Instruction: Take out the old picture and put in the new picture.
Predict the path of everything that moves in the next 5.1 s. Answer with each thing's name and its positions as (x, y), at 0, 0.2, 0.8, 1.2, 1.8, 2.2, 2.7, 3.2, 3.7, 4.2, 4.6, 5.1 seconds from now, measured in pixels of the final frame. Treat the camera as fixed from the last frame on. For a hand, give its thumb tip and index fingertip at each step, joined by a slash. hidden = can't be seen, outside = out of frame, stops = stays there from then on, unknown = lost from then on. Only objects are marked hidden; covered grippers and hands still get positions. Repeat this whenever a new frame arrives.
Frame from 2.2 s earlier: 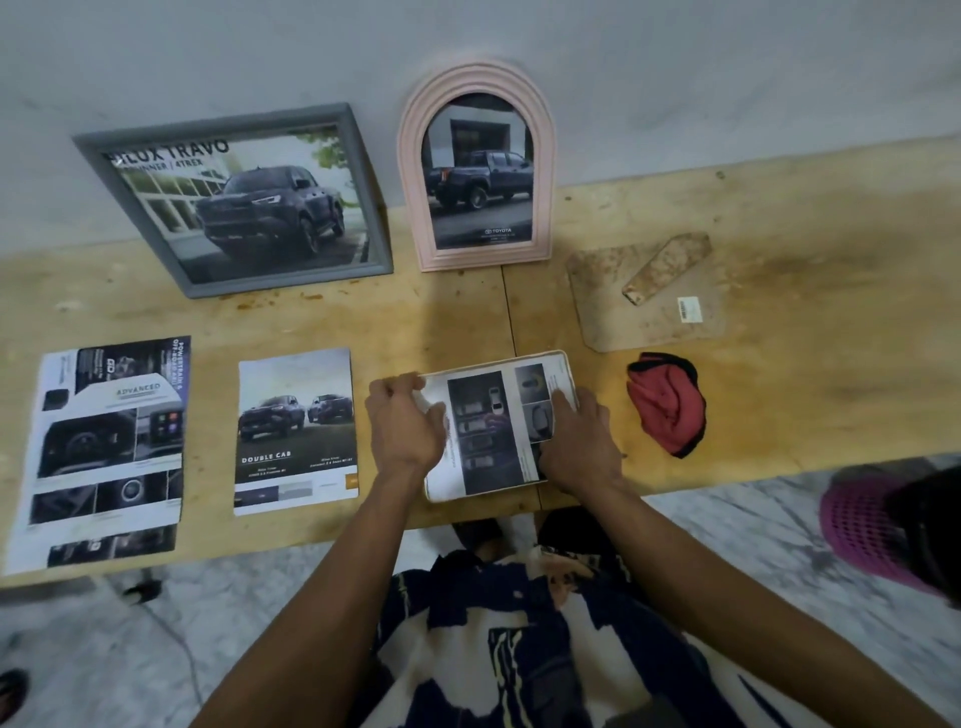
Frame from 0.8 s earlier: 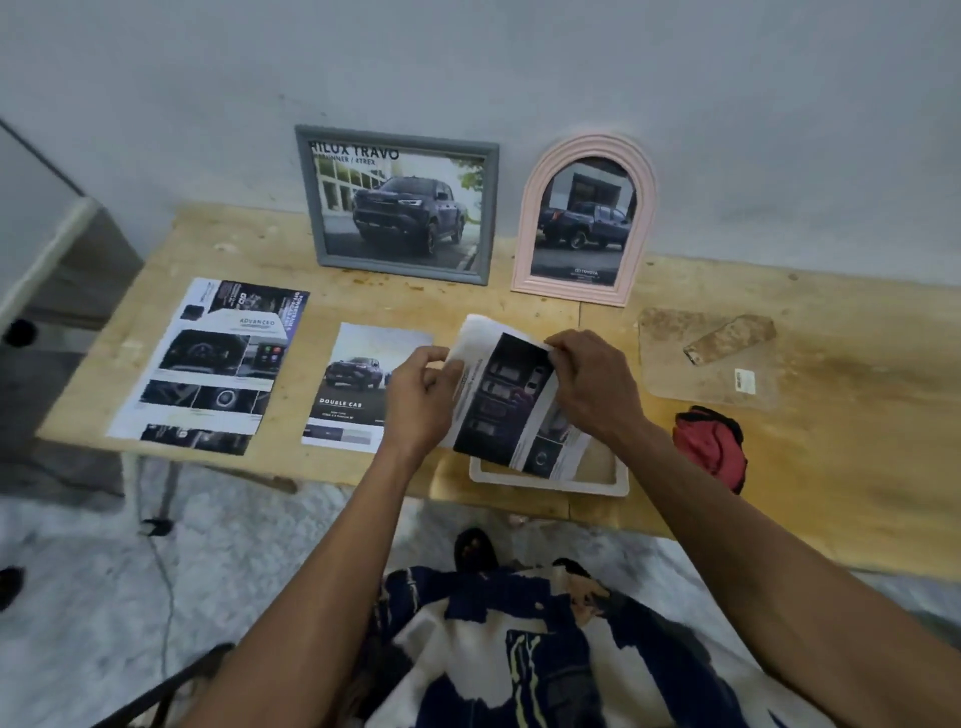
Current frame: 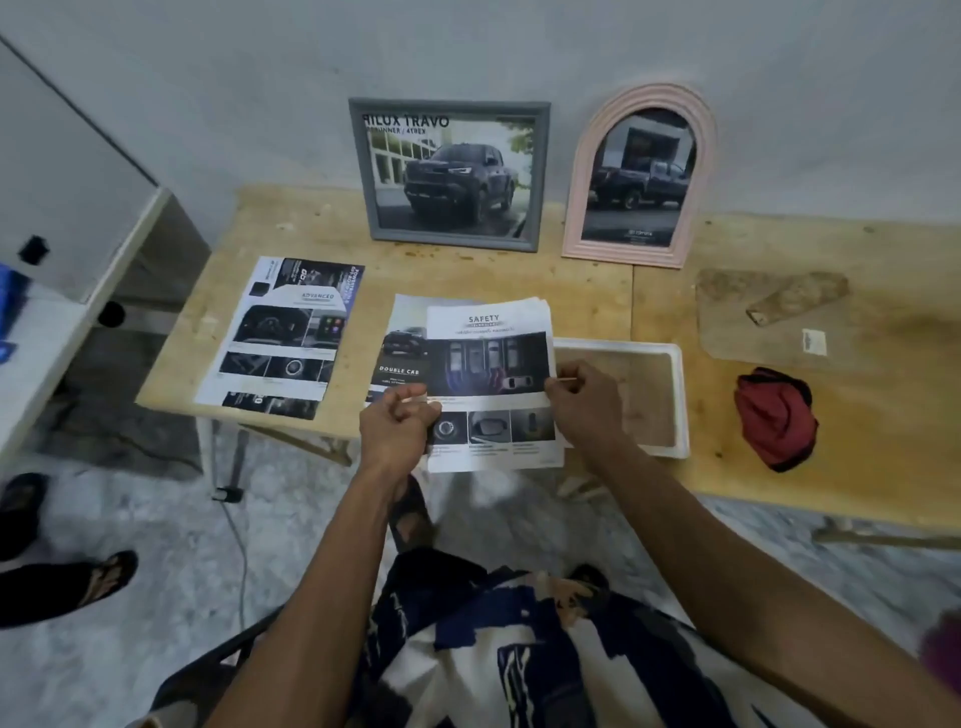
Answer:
Safety brochure picture: (490, 386) (427, 361) (290, 349) (296, 350) (293, 342) stops
Double Cab truck picture: (402, 350) (402, 350) (402, 350) (402, 350) (402, 350) (419, 350) (426, 355) (443, 353) (467, 449) (594, 451) (619, 412) (613, 391)
left hand: (436, 411)/(429, 397) (367, 377)/(363, 361) (231, 346)/(230, 333) (236, 353)/(238, 339) (275, 333)/(266, 331) (361, 346)/(362, 335) (396, 353)/(387, 347) (412, 367)/(408, 355) (468, 495)/(464, 491) (530, 444)/(512, 433) (563, 408)/(539, 391) (557, 405)/(529, 383)
right hand: (552, 378)/(550, 374) (473, 349)/(471, 347) (319, 352)/(311, 345) (326, 348)/(318, 340) (354, 347)/(353, 342) (441, 362)/(463, 351) (466, 362)/(475, 355) (495, 336)/(499, 334) (537, 449)/(561, 434) (668, 452)/(681, 428) (692, 397)/(692, 393) (690, 399)/(692, 395)

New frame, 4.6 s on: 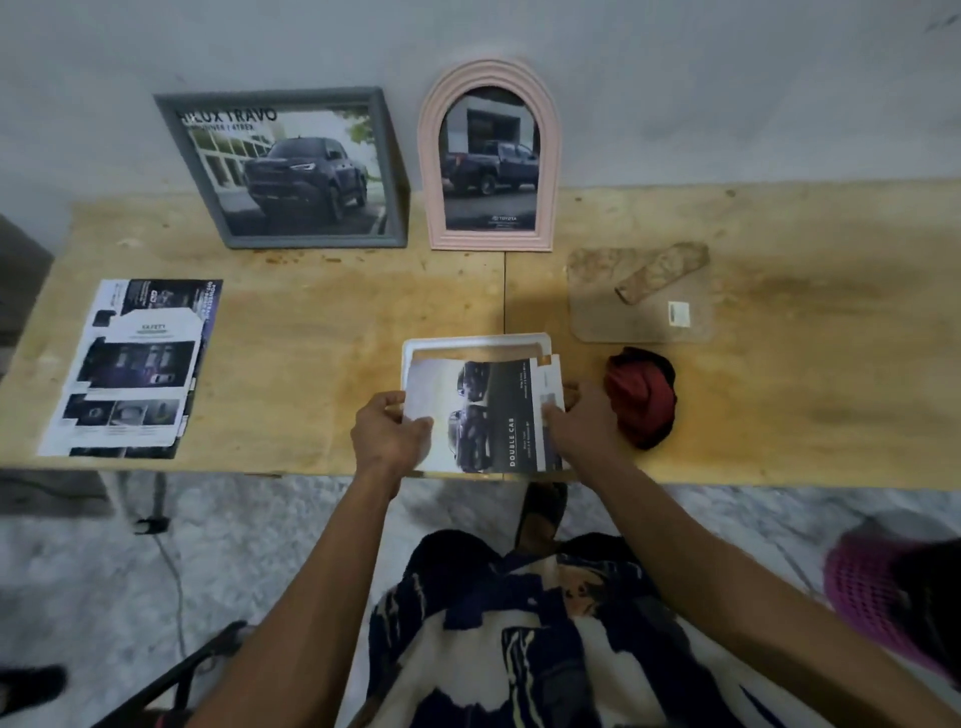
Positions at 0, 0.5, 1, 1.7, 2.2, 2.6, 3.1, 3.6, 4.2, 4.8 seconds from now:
Double Cab truck picture: (482, 414) (477, 393) (475, 389) (472, 390) (469, 390) (488, 384) stops
brown frame back cover: (641, 294) (641, 294) (641, 294) (641, 294) (641, 294) (641, 294) (633, 295) (635, 299) (552, 338) (512, 395)
left hand: (428, 416)/(406, 400) (426, 412)/(400, 391) (431, 413)/(407, 372) (437, 422)/(415, 376) (439, 414)/(413, 365) (518, 333)/(488, 304) (617, 288)/(576, 286) (614, 290)/(579, 284) (519, 325)/(478, 312) (418, 383)/(407, 376)
right hand: (549, 391)/(553, 385) (552, 392)/(548, 389) (536, 399)/(545, 363) (511, 418)/(538, 365) (511, 418)/(546, 372) (617, 333)/(633, 313) (710, 288)/(724, 281) (699, 267)/(716, 281) (589, 300)/(636, 305) (527, 365)/(590, 342)

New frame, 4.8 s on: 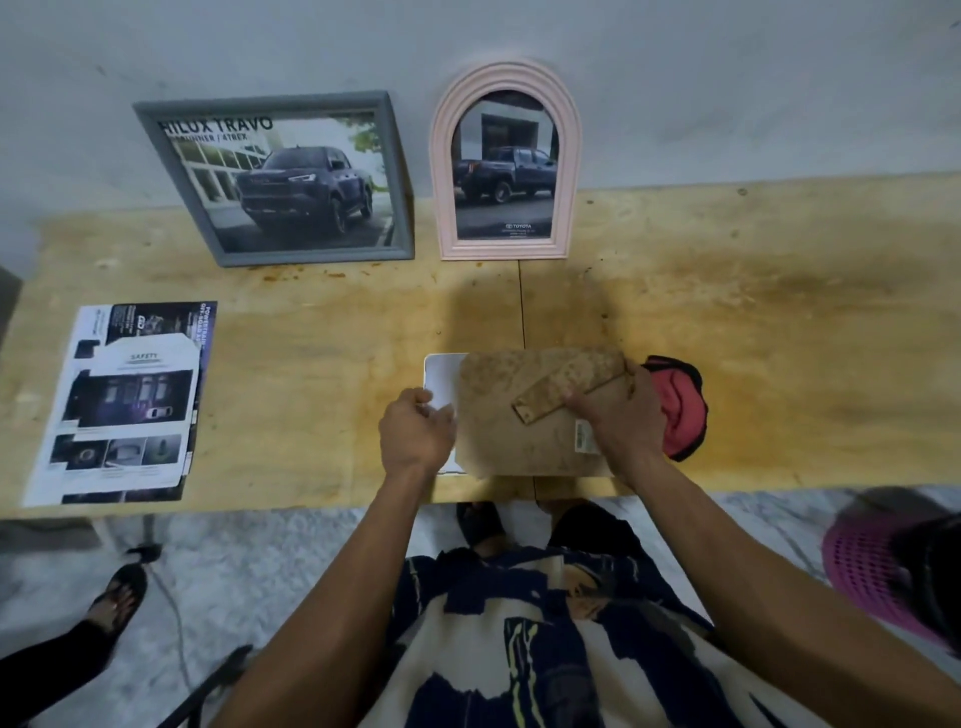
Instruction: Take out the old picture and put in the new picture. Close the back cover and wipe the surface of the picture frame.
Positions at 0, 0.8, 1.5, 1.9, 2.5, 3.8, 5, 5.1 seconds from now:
Double Cab truck picture: (441, 387) (441, 387) hidden hidden hidden hidden (515, 336) (516, 345)
white picture frame: (438, 402) (438, 402) (438, 402) (438, 402) (438, 402) (502, 412) (515, 336) (516, 346)
brown frame back cover: (541, 413) (539, 411) (501, 411) (501, 412) (501, 411) (501, 412) hidden hidden
left hand: (445, 408)/(431, 399) (429, 418)/(430, 412) (422, 419)/(431, 415) (465, 416)/(433, 380) (487, 445)/(459, 377) (454, 452)/(437, 429) (419, 325)/(426, 339) (434, 349)/(447, 355)
right hand: (563, 386)/(622, 356) (563, 385)/(625, 352) (526, 391)/(581, 373) (528, 395)/(552, 343) (520, 404)/(540, 353) (533, 453)/(534, 397) (578, 326)/(575, 316) (575, 339)/(571, 328)

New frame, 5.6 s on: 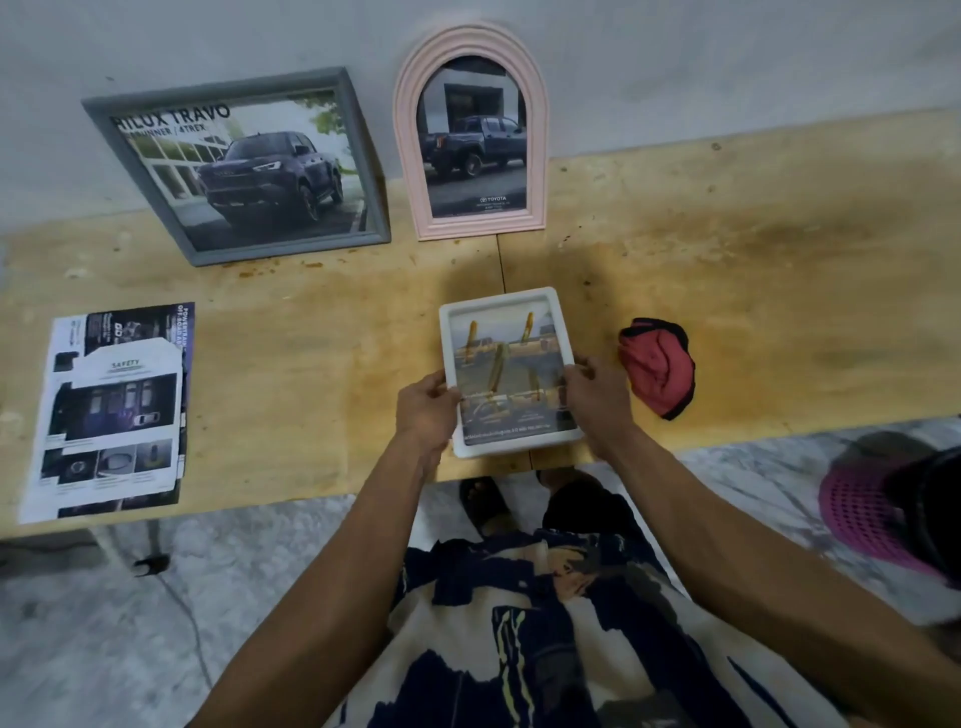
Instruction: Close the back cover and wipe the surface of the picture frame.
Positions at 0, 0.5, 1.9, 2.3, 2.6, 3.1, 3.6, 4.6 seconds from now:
Double Cab truck picture: (509, 372) (516, 376) (523, 390) stops
red and black cloth: (658, 366) (658, 366) (602, 330) (548, 323) (545, 322) (513, 324) (484, 352) (548, 411)
left hand: (455, 395)/(455, 378) (452, 404)/(463, 376) (453, 376)/(439, 354) stops
right hand: (571, 371)/(556, 369) (575, 388)/(562, 395) (608, 314)/(598, 300) (546, 337)/(552, 314) (544, 344)/(544, 310) (507, 353)/(499, 312) (473, 382)/(462, 352) (553, 422)/(542, 419)

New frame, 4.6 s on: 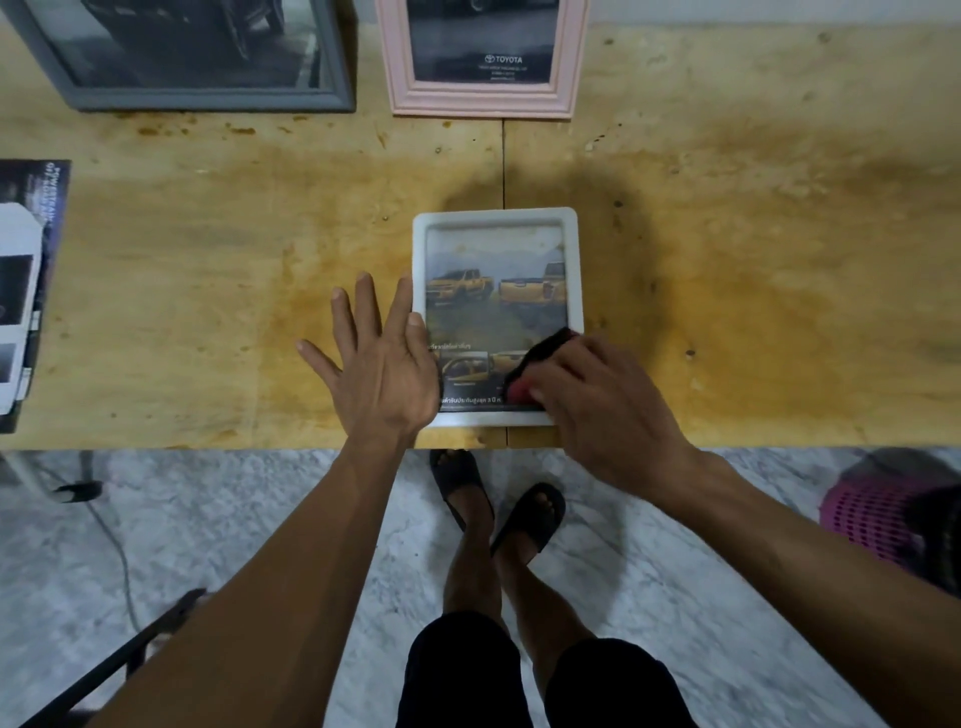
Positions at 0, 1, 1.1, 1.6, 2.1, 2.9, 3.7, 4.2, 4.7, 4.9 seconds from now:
red and black cloth: (539, 369) (492, 365) (491, 388) (527, 248) (529, 358) (555, 253) (482, 319) (448, 386) (532, 387) (632, 324)
right hand: (543, 386)/(530, 380) (482, 400)/(473, 354) (491, 416)/(481, 380) (530, 273)/(528, 252) (539, 378)/(538, 374) (531, 291)/(543, 233) (476, 369)/(463, 319) (438, 425)/(439, 385) (553, 419)/(531, 401) (654, 331)/(636, 312)

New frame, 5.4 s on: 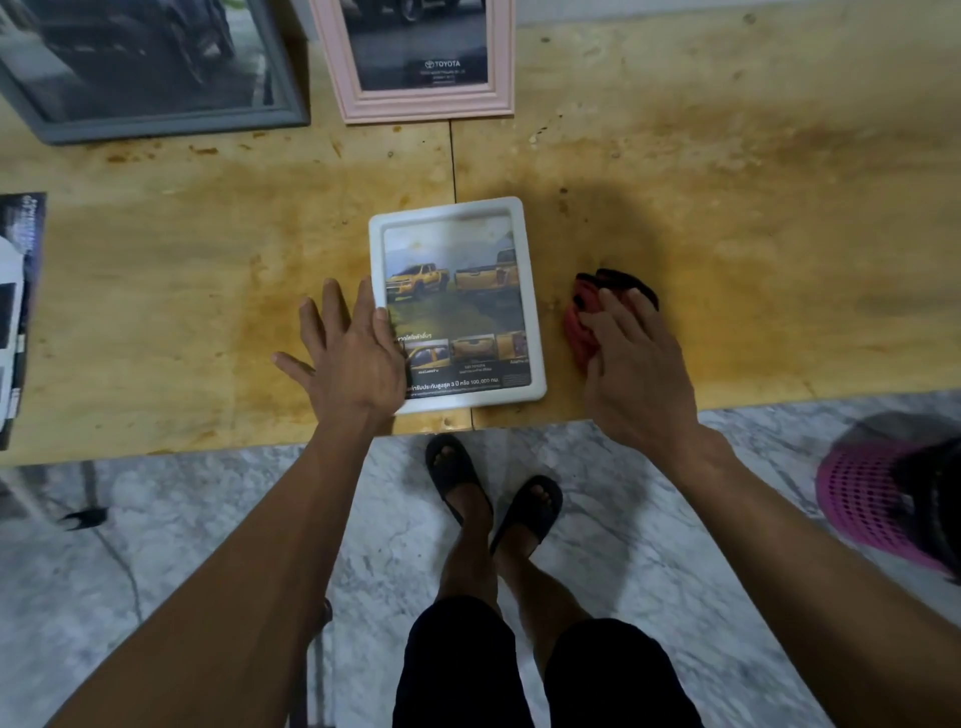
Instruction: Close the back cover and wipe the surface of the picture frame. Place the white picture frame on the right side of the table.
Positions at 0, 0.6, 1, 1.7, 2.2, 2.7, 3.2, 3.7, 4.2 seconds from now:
Double Cab truck picture: (456, 305) (456, 307) (460, 303) (582, 134) outside outside outside outside outside
white picture frame: (456, 305) (455, 305) (461, 302) (562, 176) (686, 33) outside outside stops
red and black cloth: (604, 312) (617, 333) stops
left hand: (376, 305)/(364, 277) (374, 304)/(374, 295) (375, 304)/(380, 287) (448, 185)/(445, 139) (600, 14)/outside outside outside outside outside
right hand: (597, 352)/(586, 316) (531, 316)/(524, 312) (543, 306)/(540, 287) (701, 191)/(676, 149) (820, 20)/(809, 1) outside outside outside outside

